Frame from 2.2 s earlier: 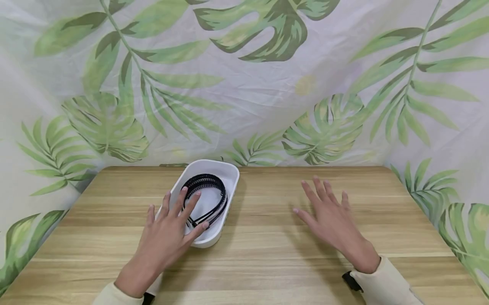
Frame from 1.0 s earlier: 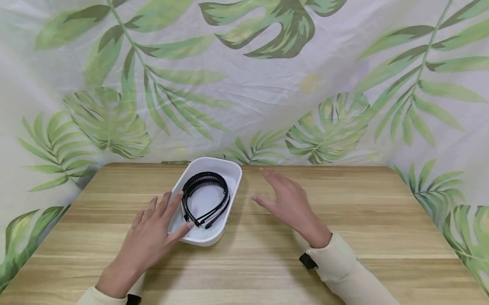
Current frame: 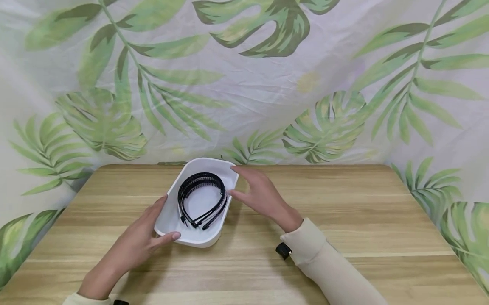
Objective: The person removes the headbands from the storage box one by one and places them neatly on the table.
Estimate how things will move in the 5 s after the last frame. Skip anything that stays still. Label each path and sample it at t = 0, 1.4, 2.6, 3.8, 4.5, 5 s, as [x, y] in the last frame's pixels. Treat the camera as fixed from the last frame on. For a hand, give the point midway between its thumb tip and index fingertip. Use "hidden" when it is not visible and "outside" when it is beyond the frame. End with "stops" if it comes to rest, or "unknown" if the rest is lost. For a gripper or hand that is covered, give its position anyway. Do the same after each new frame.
black toothed headband: [202, 197] [202, 197] [204, 196] [204, 195] [211, 191] [220, 186]
right hand: [221, 178] [205, 173] [203, 173] [206, 173] [211, 168] [219, 163]

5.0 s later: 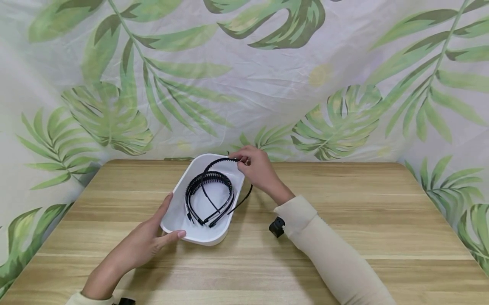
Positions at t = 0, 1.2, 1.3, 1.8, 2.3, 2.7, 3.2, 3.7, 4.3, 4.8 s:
black toothed headband: [227, 184] [257, 180] [259, 180] [268, 179] [271, 180] [272, 181] [274, 182] stops
right hand: [226, 160] [252, 157] [254, 156] [264, 157] [266, 159] [266, 161] [267, 164] stops

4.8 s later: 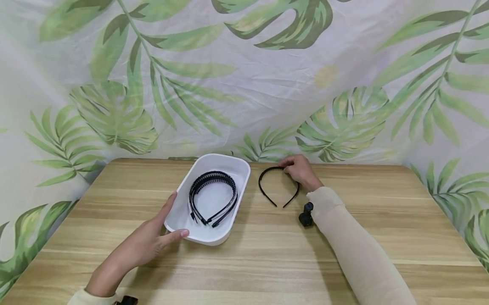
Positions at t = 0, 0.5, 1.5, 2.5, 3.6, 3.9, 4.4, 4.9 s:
right hand: [272, 167] [272, 167] [275, 163] [273, 163] [234, 169] [226, 171] [220, 171] [217, 170]

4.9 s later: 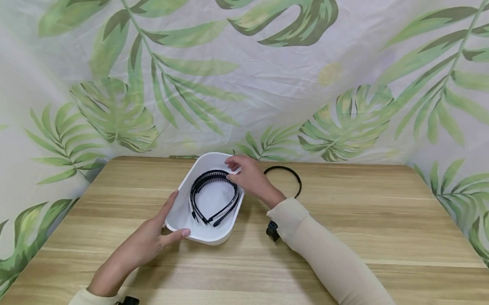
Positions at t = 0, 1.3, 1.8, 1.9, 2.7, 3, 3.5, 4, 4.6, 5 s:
black headband with silver decoration: [215, 195] [215, 195] [215, 194] [215, 194] [216, 192] [217, 192] [217, 191] [219, 190] [221, 188] [224, 187]
right hand: [218, 169] [218, 171] [218, 171] [218, 171] [218, 171] [218, 170] [218, 169] [220, 168] [224, 163] [226, 163]

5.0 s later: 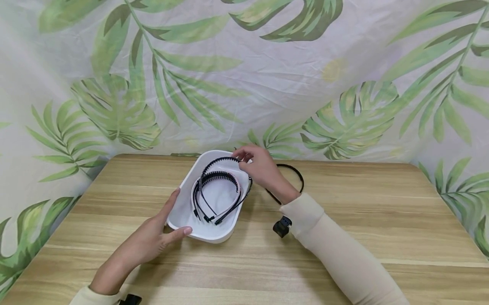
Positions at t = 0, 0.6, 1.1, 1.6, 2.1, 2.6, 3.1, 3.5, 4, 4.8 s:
black headband with silver decoration: [226, 185] [234, 185] [246, 187] [264, 185] [283, 183] [300, 181] [315, 182] [323, 183] [325, 184] [327, 185]
right hand: [228, 160] [236, 161] [247, 162] [262, 160] [278, 159] [295, 158] [308, 160] [315, 161] [317, 163] [317, 165]

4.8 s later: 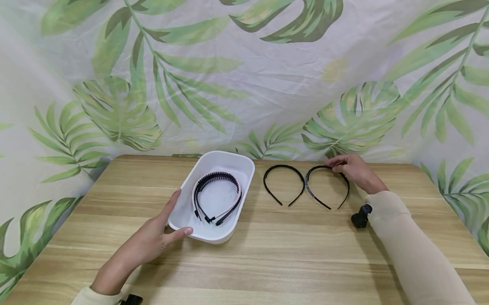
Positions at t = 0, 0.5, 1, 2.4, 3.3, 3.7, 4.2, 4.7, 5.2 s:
right hand: [318, 166] [319, 166] [319, 167] [320, 166] [317, 164] [312, 162] [299, 159] [284, 162] [264, 163]

